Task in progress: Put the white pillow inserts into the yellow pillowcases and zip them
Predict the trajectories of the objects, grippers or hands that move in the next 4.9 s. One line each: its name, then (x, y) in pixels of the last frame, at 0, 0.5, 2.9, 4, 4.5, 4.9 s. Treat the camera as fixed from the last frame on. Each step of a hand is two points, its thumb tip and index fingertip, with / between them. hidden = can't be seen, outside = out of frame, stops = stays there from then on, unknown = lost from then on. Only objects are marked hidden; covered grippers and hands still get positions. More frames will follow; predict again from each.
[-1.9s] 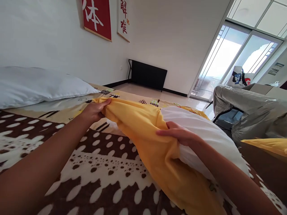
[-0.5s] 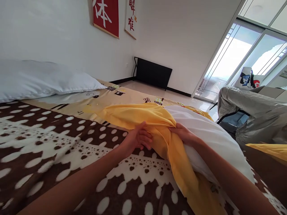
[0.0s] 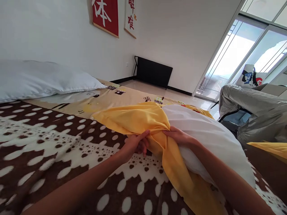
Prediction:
yellow pillowcase: (156, 128) (155, 129) (179, 75) hidden (142, 142) (144, 134)
white pillow insert: (210, 141) (210, 141) (249, 121) (205, 148) (202, 145) (225, 121)
left hand: (150, 131)/(148, 146) (163, 145)/(157, 156) unknown
right hand: (160, 132)/(158, 134) (161, 131)/(159, 135) (240, 122)/(230, 122) (176, 116)/(176, 114) (178, 113)/(180, 115) (228, 81)/(230, 85)

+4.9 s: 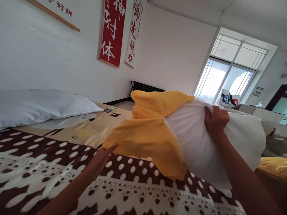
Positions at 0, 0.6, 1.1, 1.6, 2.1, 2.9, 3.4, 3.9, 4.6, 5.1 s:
yellow pillowcase: (143, 157) (148, 142) (151, 144) (156, 148) (158, 158) (154, 152) (158, 155) (153, 150) (148, 145) (147, 139)
white pillow insert: (211, 140) (210, 165) (216, 169) (240, 187) (245, 191) (248, 196) (246, 181) (221, 158) (212, 151) (214, 150)
right hand: (206, 109)/(208, 111) (201, 156)/(198, 149) (192, 148)/(189, 141) (196, 161)/(203, 146) (191, 168)/(188, 154) (189, 174)/(185, 157) (186, 157)/(182, 147) (165, 147)/(160, 140) (179, 125)/(176, 127) (189, 122)/(186, 123)

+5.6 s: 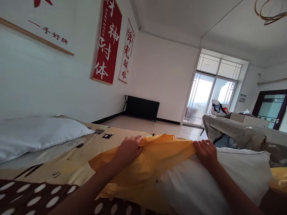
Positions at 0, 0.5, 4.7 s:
yellow pillowcase: (146, 167) (149, 165) (137, 176)
left hand: (140, 146)/(143, 143) (133, 152)/(134, 147) (119, 154)/(120, 160)
right hand: (195, 144)/(193, 146) (188, 157)/(171, 142) (127, 162)/(122, 151)

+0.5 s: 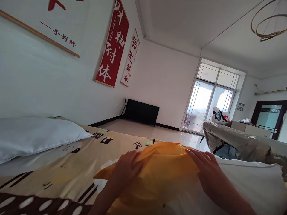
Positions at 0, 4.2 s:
yellow pillowcase: (159, 176) (147, 189)
left hand: (141, 160)/(141, 154) (126, 162)/(126, 169)
right hand: (203, 169)/(184, 151) (136, 172)/(131, 159)

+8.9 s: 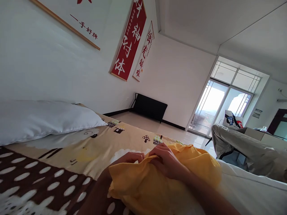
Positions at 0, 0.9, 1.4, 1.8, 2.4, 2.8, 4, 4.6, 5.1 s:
yellow pillowcase: (164, 182) (165, 178) (166, 177) (166, 175) (165, 177) stops
left hand: (143, 167)/(136, 171) (142, 158)/(150, 156) (153, 153)/(151, 152) (145, 145)/(143, 149) (145, 147)/(143, 146) (149, 151)/(143, 157) (139, 145)/(140, 146) (141, 153)/(143, 152) (143, 146)/(141, 155)
right hand: (152, 159)/(150, 161) (162, 146)/(160, 149) (160, 149)/(161, 155) (163, 139)/(165, 148) (154, 147)/(153, 150) (157, 144)/(152, 146) (149, 148)/(150, 148) (150, 151)/(146, 150) (141, 153)/(144, 151)

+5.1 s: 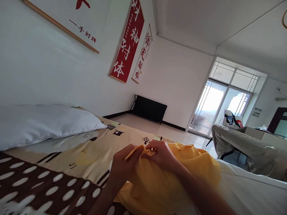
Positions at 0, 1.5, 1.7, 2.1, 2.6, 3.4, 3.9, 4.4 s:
left hand: (141, 148)/(139, 157) (142, 147)/(140, 149) (142, 147)/(140, 148) (127, 141)/(135, 141) (142, 153)/(140, 154) (135, 147)/(134, 148) (139, 153)/(137, 153) (141, 148)/(138, 150)
right hand: (139, 156)/(142, 154) (156, 146)/(157, 153) (151, 148)/(147, 146) (146, 144)/(148, 144) (146, 144)/(145, 147) (150, 141)/(152, 145) (142, 147)/(139, 148) (144, 144)/(143, 145)

